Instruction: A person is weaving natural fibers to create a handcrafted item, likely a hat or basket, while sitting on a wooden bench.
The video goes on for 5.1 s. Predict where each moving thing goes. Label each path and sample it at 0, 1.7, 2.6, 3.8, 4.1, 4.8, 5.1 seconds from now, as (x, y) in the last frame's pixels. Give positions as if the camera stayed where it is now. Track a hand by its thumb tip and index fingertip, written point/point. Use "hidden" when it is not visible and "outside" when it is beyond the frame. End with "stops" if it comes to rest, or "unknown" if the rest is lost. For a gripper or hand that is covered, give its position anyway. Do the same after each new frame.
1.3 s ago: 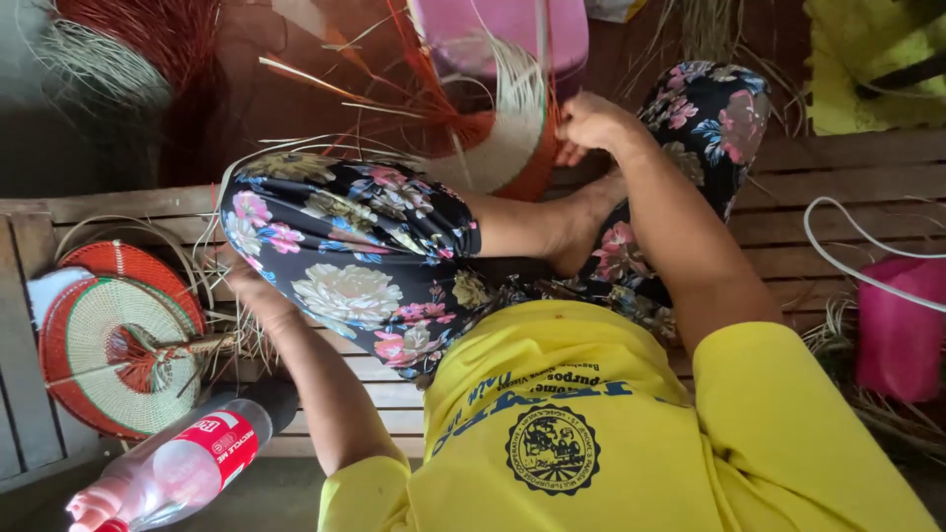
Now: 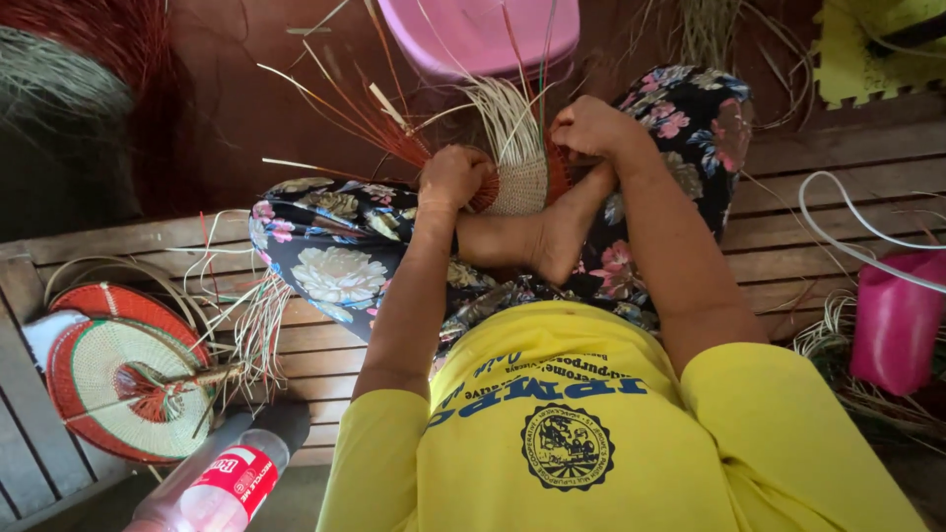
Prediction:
left hand: (488, 165)/(490, 168) (241, 235)/(250, 244) (502, 155)/(498, 149) (491, 155)/(483, 148) (488, 151)/(477, 149) (485, 148)/(476, 142) (490, 150)/(481, 137)
right hand: (554, 135)/(554, 144) (554, 133)/(550, 127) (548, 143)/(552, 145) (516, 159)/(522, 160) (511, 163)/(518, 161) (508, 164)/(521, 162) (505, 177)/(523, 171)

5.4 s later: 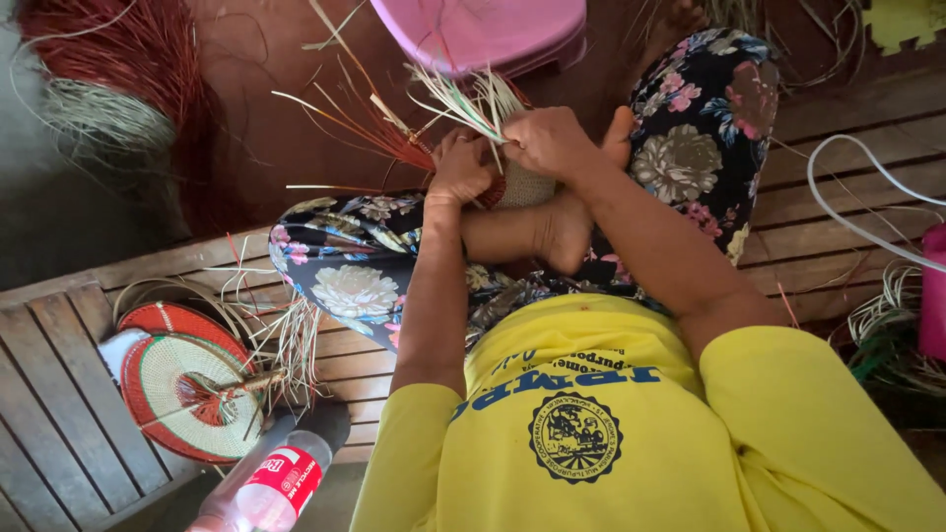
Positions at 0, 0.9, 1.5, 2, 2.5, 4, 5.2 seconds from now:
left hand: (501, 166)/(498, 148) (487, 149)/(484, 144) (503, 150)/(493, 142) (498, 156)/(491, 148) (475, 169)/(478, 165) (495, 159)/(492, 147) (498, 155)/(497, 154)
right hand: (500, 150)/(525, 147) (506, 168)/(524, 159) (496, 150)/(527, 144) (508, 179)/(530, 166) (505, 163)/(520, 161) (511, 174)/(525, 165) (515, 152)/(532, 145)

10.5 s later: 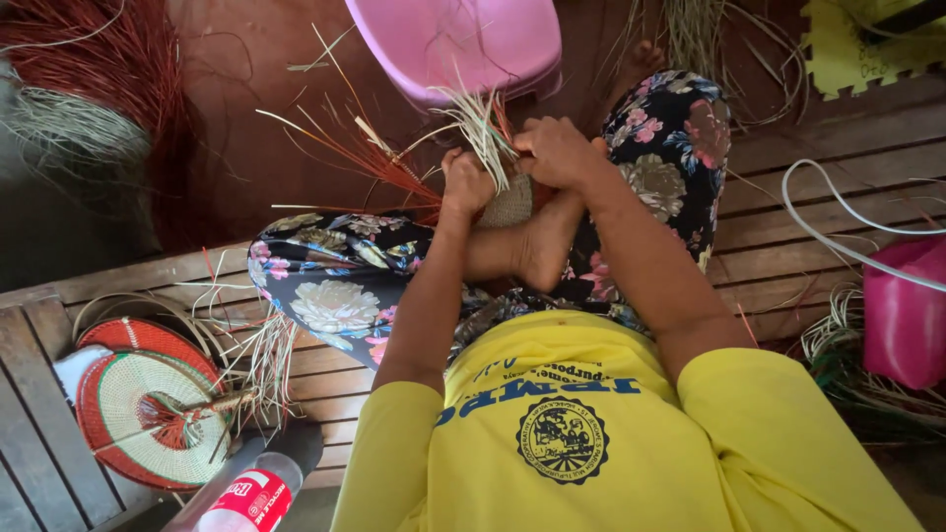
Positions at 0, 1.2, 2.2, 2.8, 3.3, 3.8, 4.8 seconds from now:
left hand: (498, 162)/(492, 169) (513, 170)/(504, 166) (508, 167)/(502, 171) (518, 171)/(505, 165) (508, 161)/(490, 150) (514, 165)/(508, 165) (504, 155)/(496, 153)
right hand: (515, 167)/(531, 161) (511, 149)/(527, 147) (523, 162)/(533, 153) (517, 149)/(526, 142) (519, 165)/(530, 154) (525, 150)/(536, 145) (469, 173)/(485, 131)

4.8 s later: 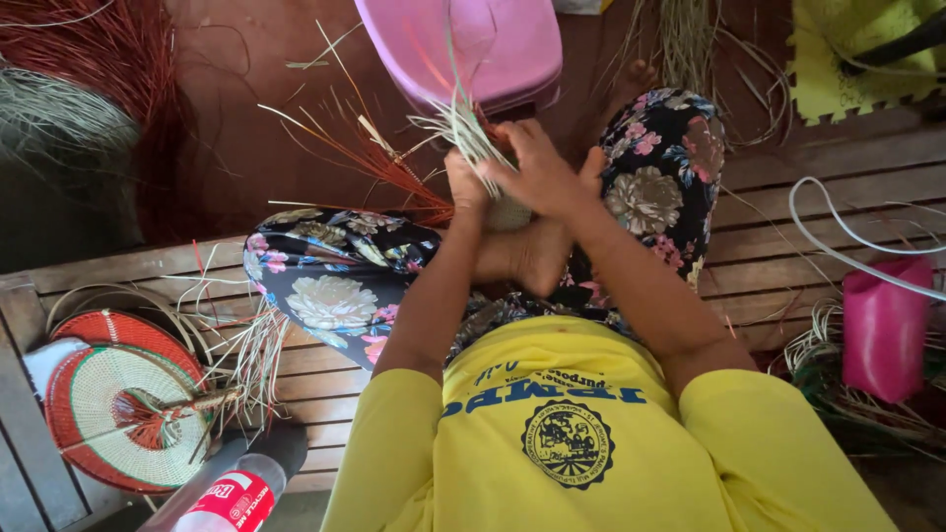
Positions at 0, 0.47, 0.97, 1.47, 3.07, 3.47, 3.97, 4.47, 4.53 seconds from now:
partly woven red and cream fan with loose fibers: (503, 204) (496, 202) (491, 208) (506, 201) (497, 179) (514, 186) (501, 187) (512, 189) (510, 189)
left hand: (509, 157)/(501, 154) (489, 133)/(469, 128) (523, 134)/(510, 94) (516, 73)/(511, 59) (572, 169)/(572, 151) (491, 177)/(484, 164) (480, 171)/(452, 150) (546, 186)/(550, 177) (551, 191)/(555, 182)
right hand: (478, 170)/(496, 130) (500, 205)/(507, 174) (529, 233)/(530, 224) (574, 221)/(559, 232) (624, 232)/(619, 225) (530, 151)/(528, 147) (516, 150)/(524, 144) (519, 143)/(515, 138) (522, 154)/(518, 143)

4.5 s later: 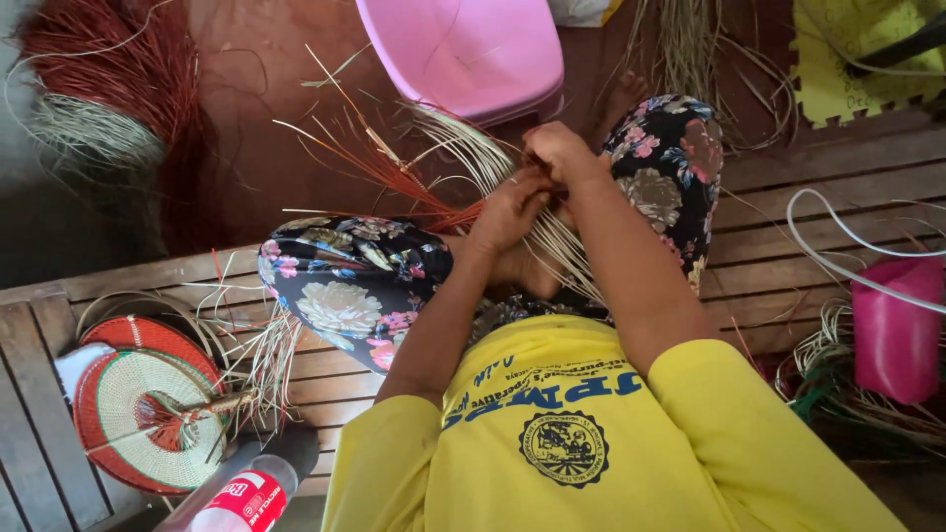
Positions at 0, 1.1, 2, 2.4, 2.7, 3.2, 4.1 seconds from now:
left hand: (550, 194)/(554, 185) (537, 172)/(532, 164) (541, 169)/(527, 163) (522, 163)/(516, 160) (512, 155)/(499, 161) (532, 170)/(522, 166) (541, 168)/(520, 159)
right hand: (524, 160)/(520, 149) (523, 165)/(548, 156) (526, 167)/(532, 168) (510, 135)/(511, 129) (510, 146)/(524, 147) (569, 87)/(568, 99) (641, 26)/(627, 30)

